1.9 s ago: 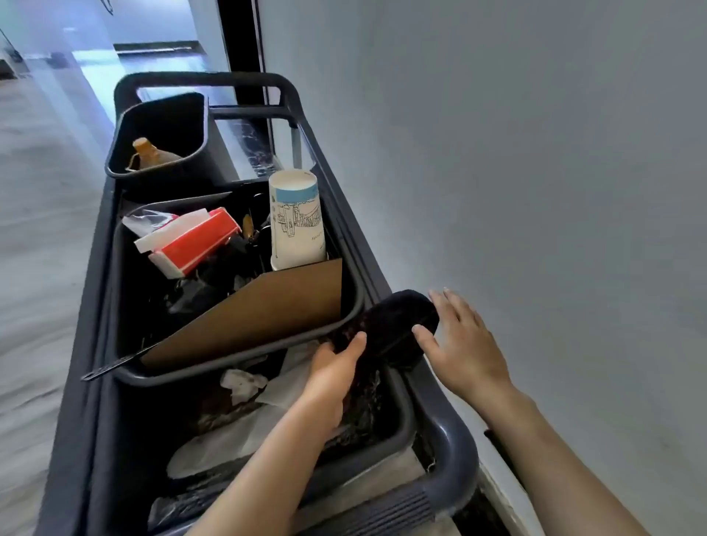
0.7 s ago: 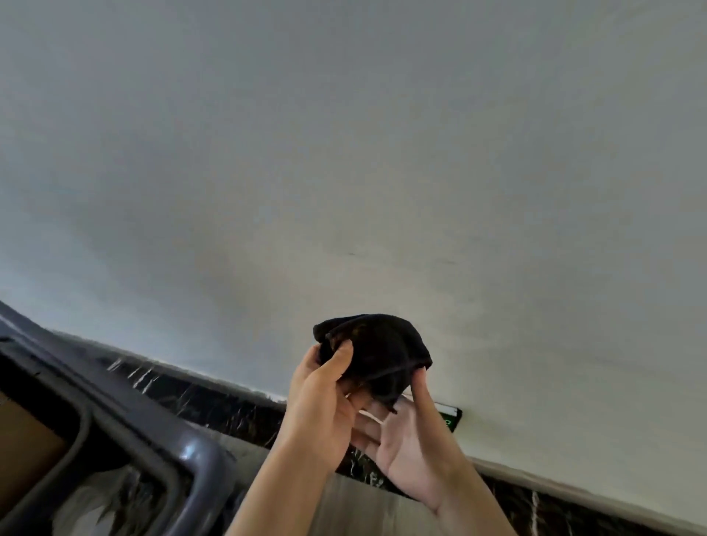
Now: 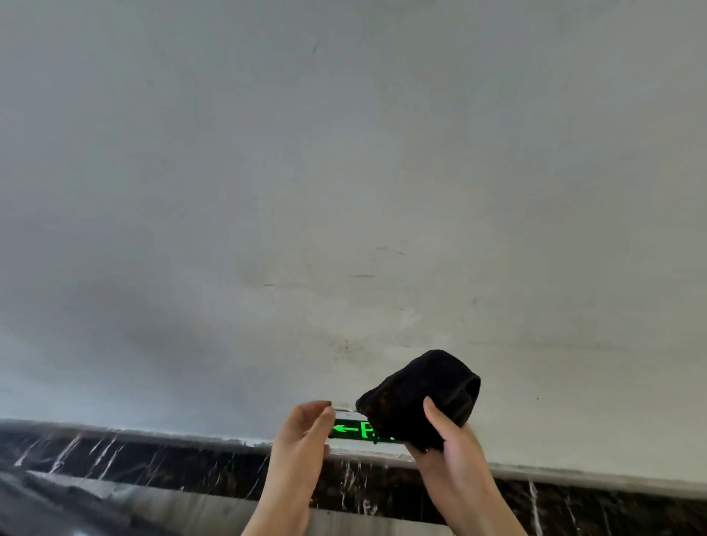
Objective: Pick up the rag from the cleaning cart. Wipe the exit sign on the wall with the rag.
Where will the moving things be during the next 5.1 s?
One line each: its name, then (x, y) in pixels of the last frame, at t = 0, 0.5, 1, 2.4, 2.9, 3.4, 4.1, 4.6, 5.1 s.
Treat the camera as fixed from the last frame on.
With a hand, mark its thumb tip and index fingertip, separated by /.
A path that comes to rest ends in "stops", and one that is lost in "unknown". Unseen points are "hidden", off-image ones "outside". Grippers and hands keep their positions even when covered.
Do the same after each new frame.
black rag: (422, 398) (403, 401) (389, 423) (340, 419) (346, 420) (359, 420) (389, 423) (401, 422) (400, 422)
left hand: (329, 404)/(329, 400) (331, 369)/(321, 340) (352, 363)/(357, 345) (355, 354)/(359, 339) stops
right hand: (419, 404)/(417, 387) (401, 405)/(401, 394) (385, 430)/(388, 415) (340, 431)/(332, 414) (346, 434)/(338, 418) (363, 430)/(353, 419) (400, 447)/(386, 418) (413, 443)/(399, 415) (409, 433)/(401, 412)

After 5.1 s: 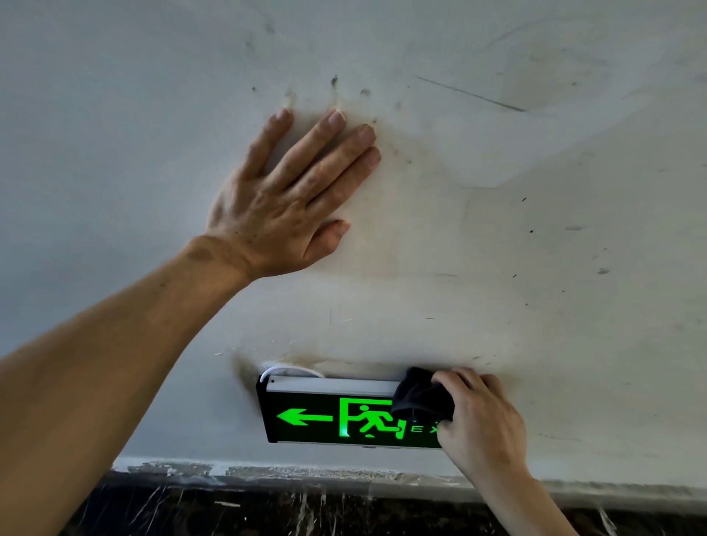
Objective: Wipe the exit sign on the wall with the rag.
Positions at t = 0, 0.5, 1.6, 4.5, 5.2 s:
black rag: (429, 396) (502, 454) (488, 443) (396, 474) (426, 429)
right hand: (449, 417)/(429, 375) (493, 465)/(510, 427) (476, 454)/(491, 419) (398, 470)/(436, 451) (403, 435)/(424, 430)

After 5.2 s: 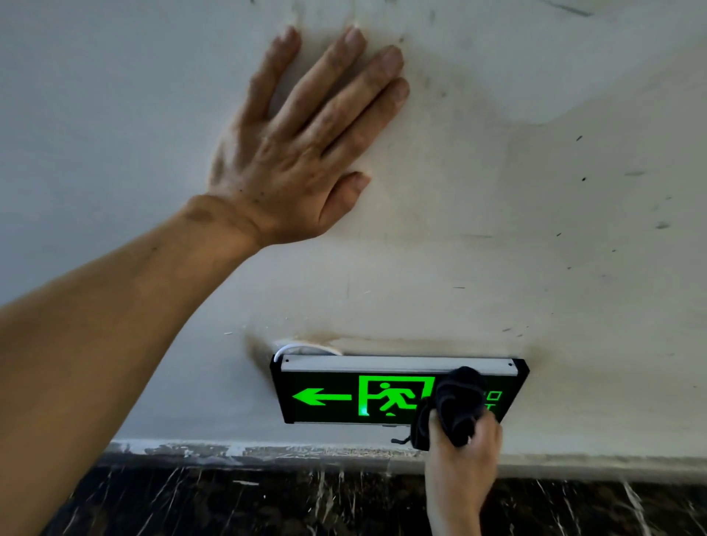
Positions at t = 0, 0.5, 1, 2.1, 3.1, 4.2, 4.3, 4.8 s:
black rag: (451, 407) (307, 406) (283, 427) (442, 436) (514, 417) (286, 432) (262, 429) (211, 399)
left hand: (360, 151)/(379, 60) (362, 149)/(382, 60) (361, 151)/(381, 66) (360, 151)/(382, 61) (359, 163)/(383, 66) (283, 417)/(288, 403) (255, 416)/(255, 401) (221, 394)/(200, 379)
right hand: (426, 413)/(449, 408) (299, 417)/(304, 389) (282, 436)/(283, 414) (439, 439)/(450, 429) (516, 410)/(517, 380) (461, 196)/(497, 96) (455, 171)/(484, 64) (421, 163)/(437, 70)

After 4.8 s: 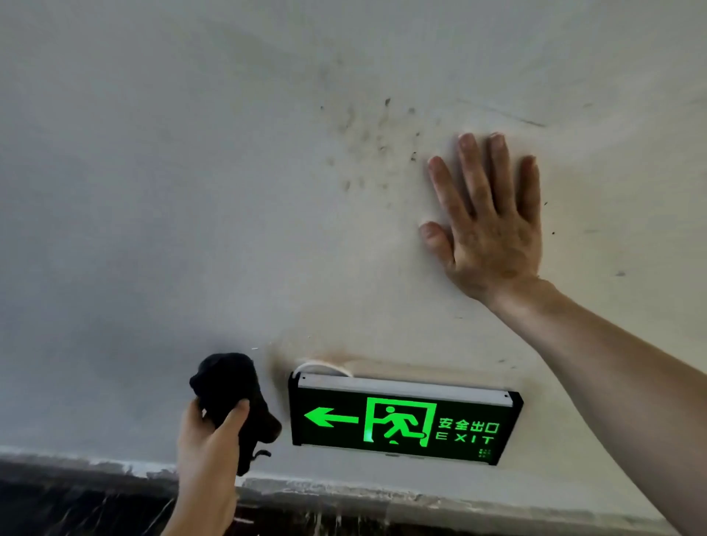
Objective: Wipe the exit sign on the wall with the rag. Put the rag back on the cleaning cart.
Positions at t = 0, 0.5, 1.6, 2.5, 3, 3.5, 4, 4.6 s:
black rag: (235, 406) (275, 380) (289, 452) (403, 473) (455, 489) (541, 242) hidden hidden
left hand: (245, 402)/(228, 386) (287, 406)/(276, 376) (288, 467)/(293, 450) (405, 486)/(408, 426) (450, 480)/(449, 427) (488, 160)/(470, 231) unknown
right hand: (428, 215)/(441, 152) (427, 214)/(443, 152) (426, 210)/(443, 151) (438, 286)/(431, 226) (472, 425)/(449, 383) (620, 198)/(606, 196) unknown

